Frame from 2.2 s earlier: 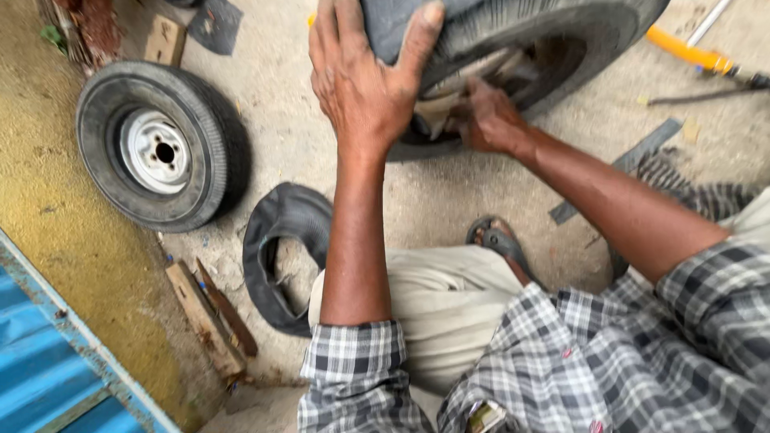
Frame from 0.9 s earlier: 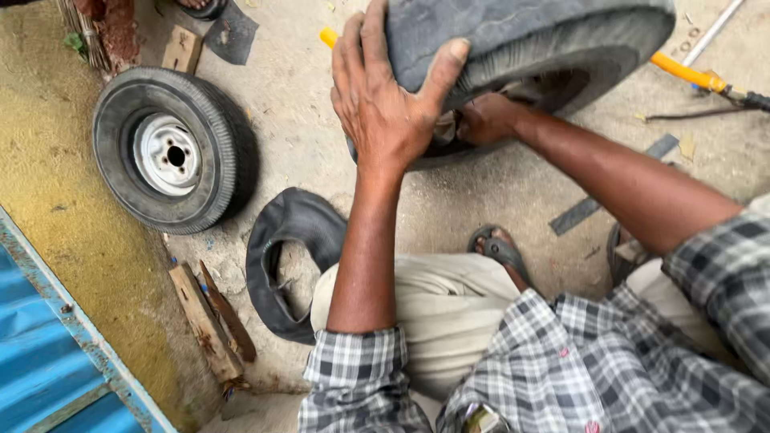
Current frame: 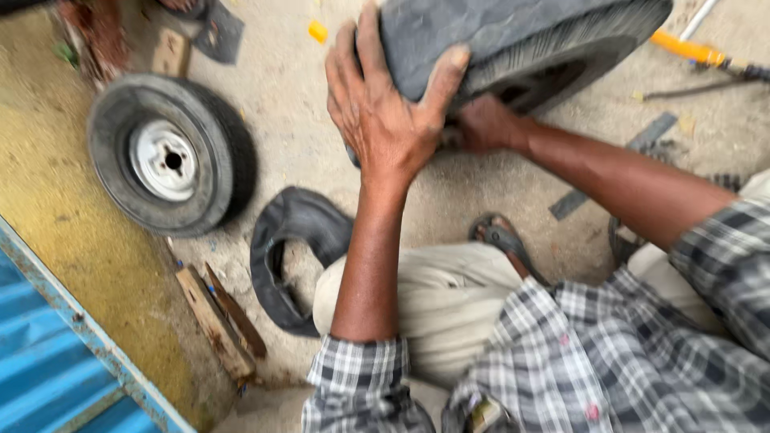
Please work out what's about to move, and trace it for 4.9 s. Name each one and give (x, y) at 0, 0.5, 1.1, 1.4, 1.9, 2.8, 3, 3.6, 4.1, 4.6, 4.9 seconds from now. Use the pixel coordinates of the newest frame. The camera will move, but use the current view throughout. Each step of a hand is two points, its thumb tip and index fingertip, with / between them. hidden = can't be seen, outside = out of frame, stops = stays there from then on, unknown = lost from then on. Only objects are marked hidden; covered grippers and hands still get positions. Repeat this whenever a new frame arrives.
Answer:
worn black tire without rim: (511, 51) (518, 41) (507, 47) (506, 54) (516, 54) (511, 51) (512, 47) (510, 51) (513, 61) (508, 57) (494, 51)
left hand: (460, 68)/(371, 12) (461, 68)/(373, 14) (451, 69)/(365, 20) (448, 66)/(364, 15) (453, 75)/(366, 21) (443, 83)/(360, 30) (448, 79)/(367, 24) (442, 79)/(364, 27) (440, 75)/(367, 27) (436, 81)/(364, 29) (427, 82)/(353, 33)
right hand: (452, 134)/(448, 113) (453, 123)/(457, 120) (453, 139)/(450, 136) (443, 144)/(433, 131) (442, 140)/(436, 134) (440, 141)/(438, 121) (441, 132)/(435, 109) (464, 141)/(443, 121) (470, 153)/(439, 129) (462, 154)/(438, 134) (454, 150)/(444, 139)

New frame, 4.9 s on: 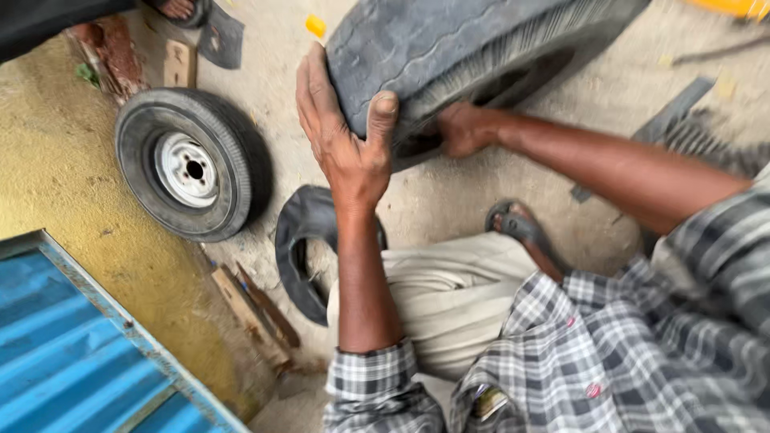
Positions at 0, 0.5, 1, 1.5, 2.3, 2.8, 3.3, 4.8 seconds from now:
worn black tire without rim: (475, 60) (489, 64) (486, 61) (481, 62) (474, 63) (464, 75) (435, 82) (448, 83)
left hand: (393, 117)/(322, 72) (403, 111)/(335, 67) (398, 108)/(330, 67) (393, 113)/(330, 72) (392, 106)/(327, 67) (391, 106)/(312, 70) (398, 106)/(321, 70) (443, 100)/(354, 55)
right hand: (452, 156)/(442, 145) (454, 158)/(431, 140) (448, 160)/(431, 139) (446, 159)/(430, 146) (428, 166)/(416, 155) (481, 123)/(460, 111) (469, 116)/(431, 109) (489, 146)/(457, 128)

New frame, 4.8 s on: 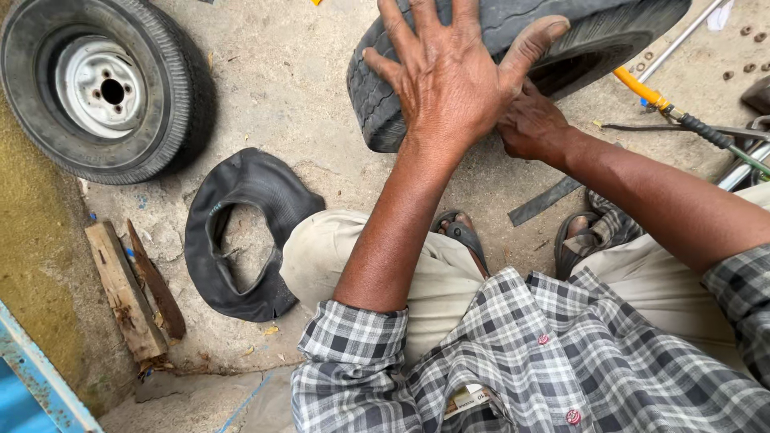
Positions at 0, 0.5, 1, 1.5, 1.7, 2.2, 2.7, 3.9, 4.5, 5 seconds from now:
worn black tire without rim: (517, 48) (515, 50) (511, 43) (521, 60) (503, 57) (442, 53) (518, 54) (503, 31) (555, 31) (540, 38)
right hand: (503, 134)/(479, 107) (498, 115)/(496, 104) (502, 124)/(498, 112) (488, 112)/(482, 93) (495, 108)/(494, 97) (480, 87)/(481, 63) (463, 115)/(466, 82) (462, 110)/(449, 96) (460, 119)/(446, 104) (506, 123)/(489, 108)

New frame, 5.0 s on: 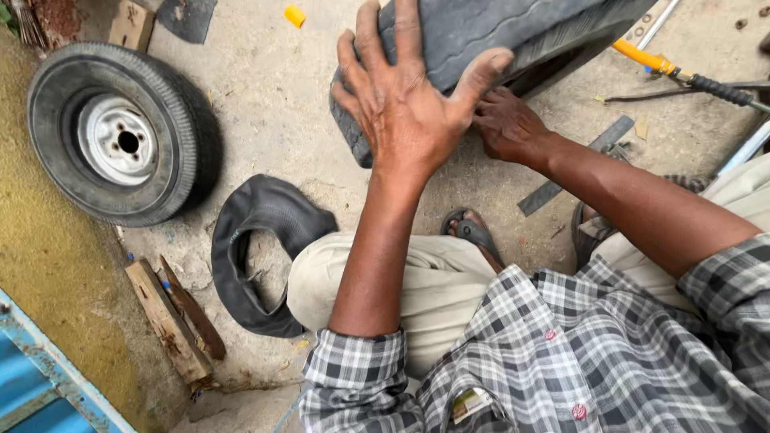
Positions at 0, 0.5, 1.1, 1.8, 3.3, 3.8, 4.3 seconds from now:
worn black tire without rim: (493, 51) (496, 56) (501, 50) (517, 35) (473, 63) (473, 63) (471, 104)
left hand: (499, 76)/outside (500, 76)/outside (498, 69)/outside (557, 66)/outside unknown
right hand: (485, 129)/(466, 116) (480, 136)/(459, 110) (475, 140)/(449, 104) (501, 118)/(492, 95) (487, 144)/(466, 112) (504, 105)/(487, 80) (485, 109)/(473, 69)

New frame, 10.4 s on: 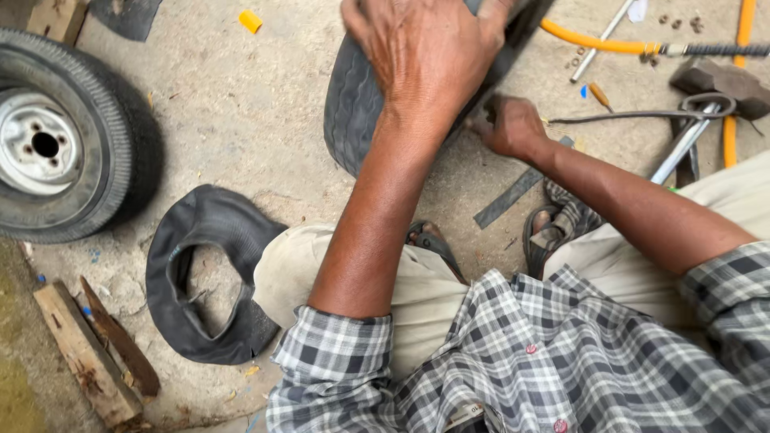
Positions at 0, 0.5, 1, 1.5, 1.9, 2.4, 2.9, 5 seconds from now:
worn black tire without rim: (433, 66) (501, 92) (528, 85) (532, 90) (525, 87) (549, 79) (539, 84) (455, 51)
black rubber inner tube: hidden hidden (478, 51) (494, 58) (483, 57) (499, 46) (489, 53) (465, 94)
left hand: (522, 0)/outside (499, 17)/outside (454, 99)/(453, 82) (472, 101)/(467, 86) (472, 98)/(456, 77) (465, 99)/(454, 80) (464, 101)/(443, 86) (497, 116)/(496, 118)
right hand: (470, 131)/(484, 113) (470, 73)/(468, 74) (470, 78)/(483, 70) (476, 87)/(492, 72) (467, 109)/(476, 81) (485, 92)/(516, 56) (470, 103)/(477, 79) (535, 40)/outside

